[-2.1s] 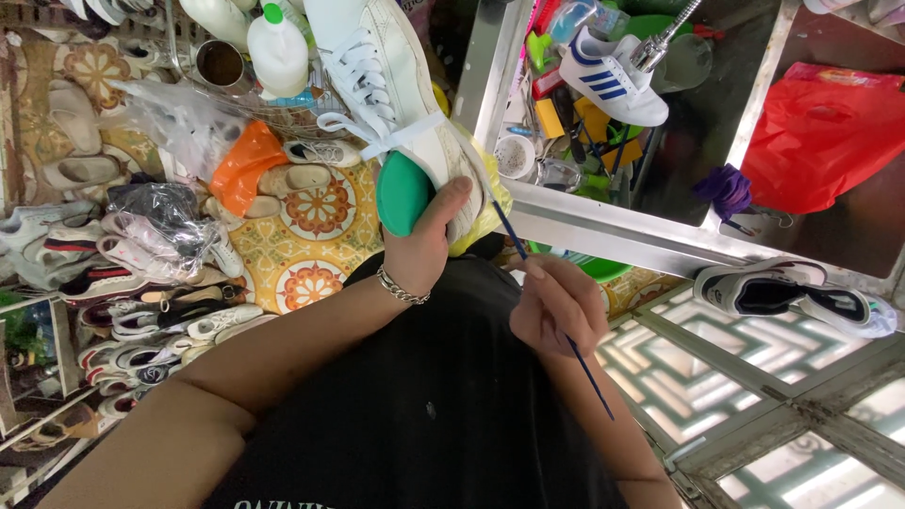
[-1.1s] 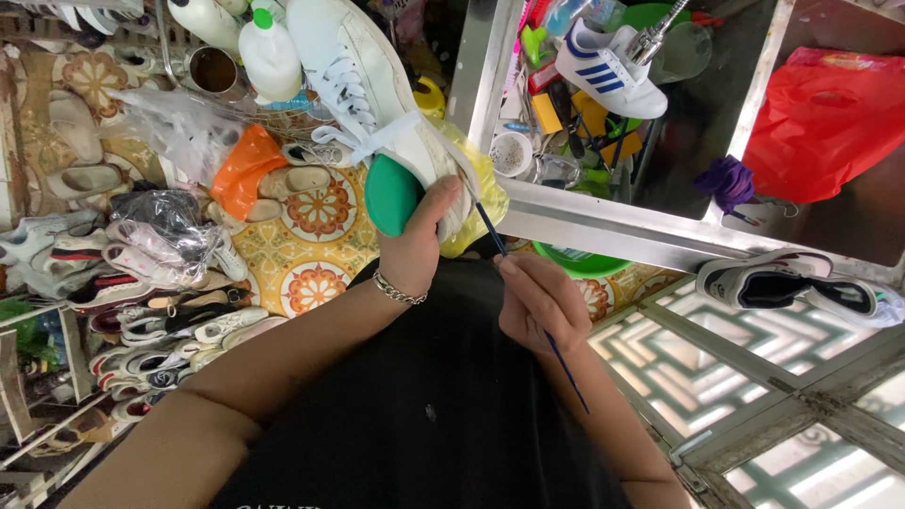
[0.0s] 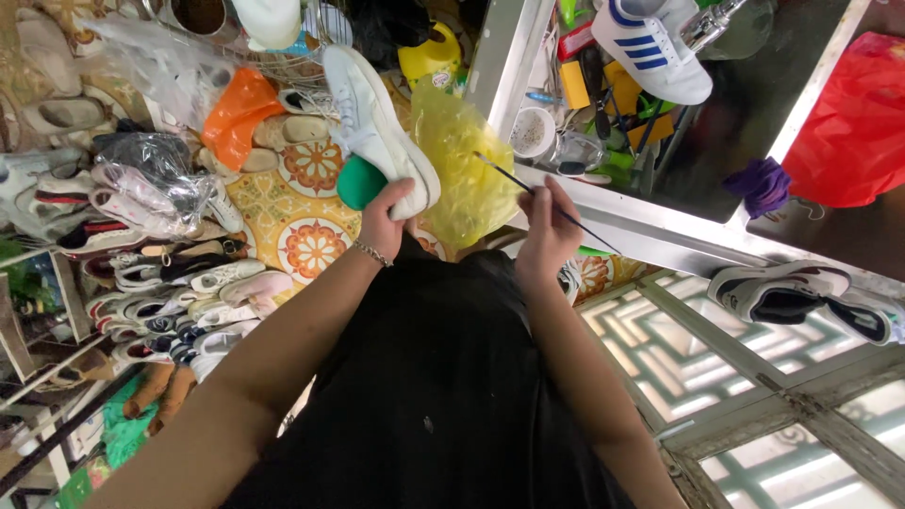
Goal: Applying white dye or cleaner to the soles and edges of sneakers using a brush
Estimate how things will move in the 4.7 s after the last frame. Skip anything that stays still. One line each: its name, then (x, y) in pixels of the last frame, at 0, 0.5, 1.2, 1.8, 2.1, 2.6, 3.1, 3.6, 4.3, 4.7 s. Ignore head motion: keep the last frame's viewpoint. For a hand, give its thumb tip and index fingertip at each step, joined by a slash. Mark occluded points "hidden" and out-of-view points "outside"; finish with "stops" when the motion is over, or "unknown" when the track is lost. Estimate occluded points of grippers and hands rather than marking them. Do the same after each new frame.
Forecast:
white sneaker with green insert: (376, 134) (529, 67) (511, 53) (462, 59) (500, 69) (519, 66) (525, 63) (515, 70) (505, 69) (429, 107)
thin blue paintbrush: (549, 204) (642, 266) (815, 172) (833, 203) (841, 218) (811, 261) (751, 343) (827, 313) (679, 287) (614, 207)
orange plastic bottle: hidden hidden (760, 152) (728, 148) (799, 132) outside (811, 292) (713, 280) (556, 237) (520, 187)
left hand: (411, 182)/(411, 192) (447, 124)/(462, 51) (437, 66)/(474, 17) (415, 64)/(438, 13) (419, 70)/(447, 22) (428, 65)/(444, 30) (437, 80)/(470, 9) (477, 65)/(469, 15) (470, 58)/outside (487, 226)/(511, 142)
right hand: (544, 195)/(547, 183) (667, 258)/(670, 239) (776, 183)/(770, 180) (714, 175)/(746, 166) (784, 155)/(819, 154) outside outside/(882, 281) (806, 333)/(780, 258) (571, 260)/(663, 218) (476, 214)/(616, 134)

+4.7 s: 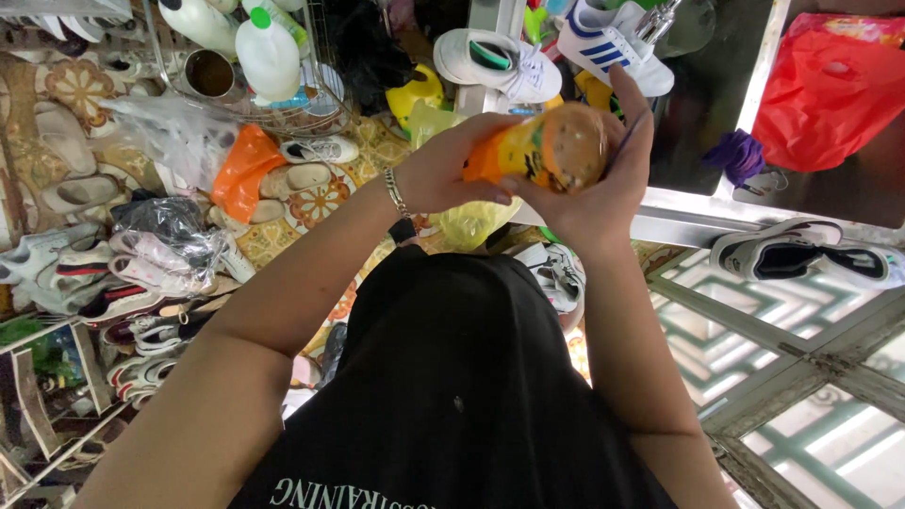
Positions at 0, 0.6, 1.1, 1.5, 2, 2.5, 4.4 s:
thin blue paintbrush: (626, 139) (599, 107) (599, 110) (602, 109) (580, 121) (600, 104) (576, 102)
orange plastic bottle: (537, 153) (516, 127) (519, 106) (519, 108) (510, 103) (519, 99) (502, 105)
left hand: (511, 197)/(522, 120) (508, 166)/(507, 107) (509, 147)/(503, 95) (495, 165)/(505, 111) (492, 158)/(487, 115) (496, 157)/(487, 117) (493, 158)/(498, 114)
right hand: (507, 172)/(618, 76) (478, 135)/(521, 103) (483, 106)/(552, 84) (484, 102)/(539, 76) (472, 111)/(534, 70) (483, 94)/(548, 64) (480, 75)/(517, 66)

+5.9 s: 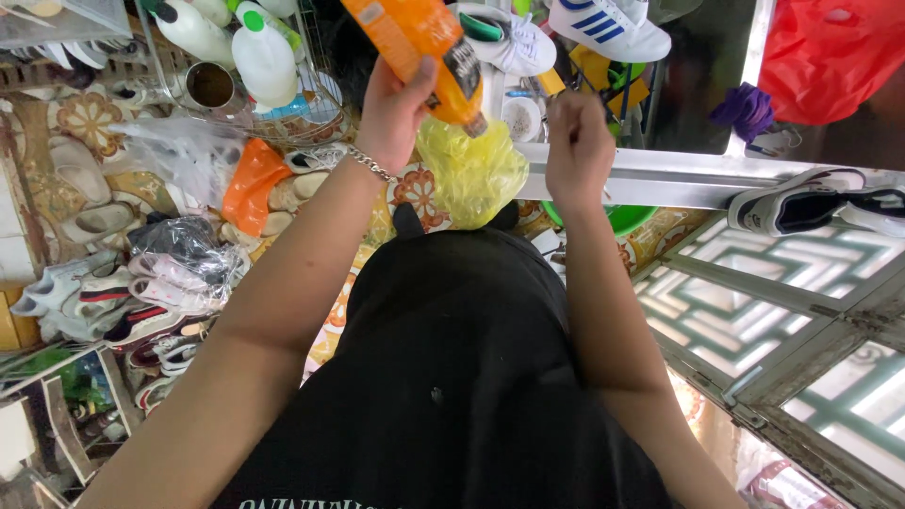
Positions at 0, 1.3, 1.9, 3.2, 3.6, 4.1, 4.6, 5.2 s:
thin blue paintbrush: (600, 102) (509, 152) (501, 158) (527, 169) (555, 161) (535, 133) (514, 103) (516, 98)
orange plastic bottle: (417, 42) (393, 52) (408, 53) (397, 64) (416, 68) (483, 84) (493, 77) (493, 78)
left hand: (433, 68)/(433, 42) (406, 55)/(418, 59) (416, 63)/(415, 46) (406, 60)/(417, 69) (455, 97)/(440, 80) (490, 132)/(475, 84) (492, 120)/(472, 82) (491, 119)/(473, 80)
right hand: (561, 107)/(556, 114) (519, 162)/(518, 158) (503, 163)/(501, 160) (528, 171)/(524, 173) (530, 148)/(530, 139) (462, 113)/(488, 67) (463, 104)/(502, 65) (467, 103)/(504, 67)

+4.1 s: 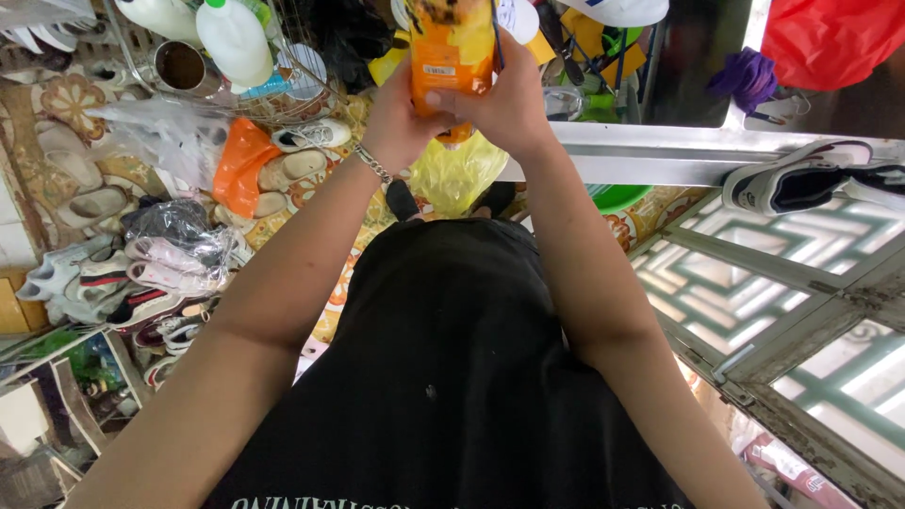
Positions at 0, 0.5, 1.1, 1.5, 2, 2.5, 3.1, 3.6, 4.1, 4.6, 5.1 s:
thin blue paintbrush: (510, 112) (486, 79) (490, 73) (489, 72) (488, 72) (498, 77) (514, 59) (527, 48) (531, 42) (518, 44) (521, 42)
orange plastic bottle: (452, 59) (463, 51) (466, 51) (468, 50) (468, 50) (479, 48) (488, 35) (495, 31) (491, 34) (482, 41) (483, 36)
left hand: (465, 111)/(447, 59) (467, 98)/(441, 57) (468, 96)/(446, 54) (464, 90)/(445, 56) (460, 90)/(442, 58) (472, 106)/(453, 67) (485, 126)/(458, 44) (475, 116)/(464, 61) (473, 108)/(463, 66) (472, 106)/(455, 71) (476, 96)/(455, 63)
right hand: (428, 93)/(456, 40) (431, 82)/(471, 37) (437, 80)/(475, 39) (437, 73)/(479, 35) (437, 73)/(477, 39) (443, 89)/(485, 44) (447, 66)/(493, 19) (451, 55)/(502, 26) (453, 50)/(500, 22) (444, 54)/(492, 17) (444, 50)/(497, 14)

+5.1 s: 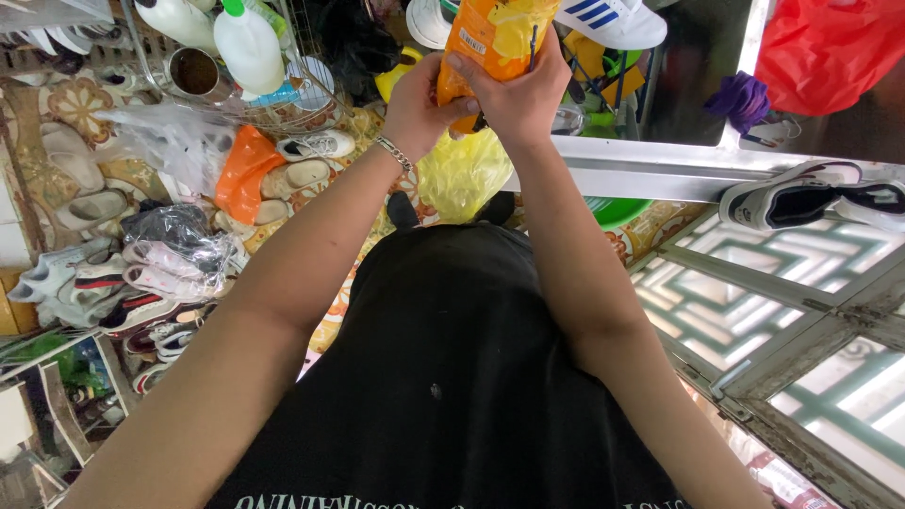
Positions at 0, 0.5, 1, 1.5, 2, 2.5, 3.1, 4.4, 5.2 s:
thin blue paintbrush: (532, 48) (521, 59) (517, 57) (536, 40) (522, 132) (613, 84) (625, 80) (515, 139) (551, 49)
orange plastic bottle: (495, 42) (491, 49) (490, 48) (502, 39) (572, 50) (573, 53) (572, 65) (583, 65) (520, 42)
left hand: (485, 100)/(465, 69) (484, 106)/(457, 87) (482, 104)/(459, 81) (489, 112)/(467, 86) (457, 133)/(456, 123) (466, 147)/(455, 141) (464, 163)/(452, 157) (426, 110)/(432, 99) (478, 132)/(477, 81)
right hand: (457, 53)/(509, 21) (453, 64)/(505, 26) (450, 67)/(502, 24) (455, 83)/(511, 16) (541, 54)/(555, 42) (542, 61)/(553, 37) (544, 73)/(549, 47) (591, 47)/(579, 35) (462, 76)/(509, 43)

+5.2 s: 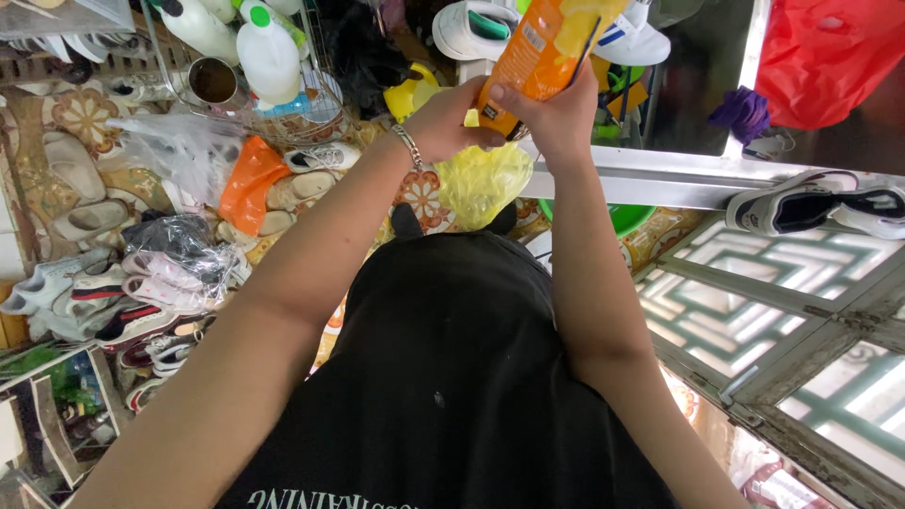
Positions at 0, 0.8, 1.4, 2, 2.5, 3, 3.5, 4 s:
thin blue paintbrush: (580, 59) (542, 82) (532, 83) (532, 76) (531, 70) (540, 69) stops
orange plastic bottle: (547, 54) (524, 56) (517, 56) (516, 48) (513, 46) (524, 44) stops
left hand: (502, 139)/(501, 91) (498, 126)/(498, 81) (491, 120)/(491, 77) (488, 110)/(489, 70) (482, 104)/(489, 60) (503, 131)/(497, 81) (501, 123)/(486, 95) (506, 123)/(487, 97)
right hand: (495, 84)/(538, 54) (479, 87)/(533, 60) (472, 84)/(526, 58) (471, 75)/(526, 48) (469, 69)/(523, 36) (475, 68)/(527, 39) stops

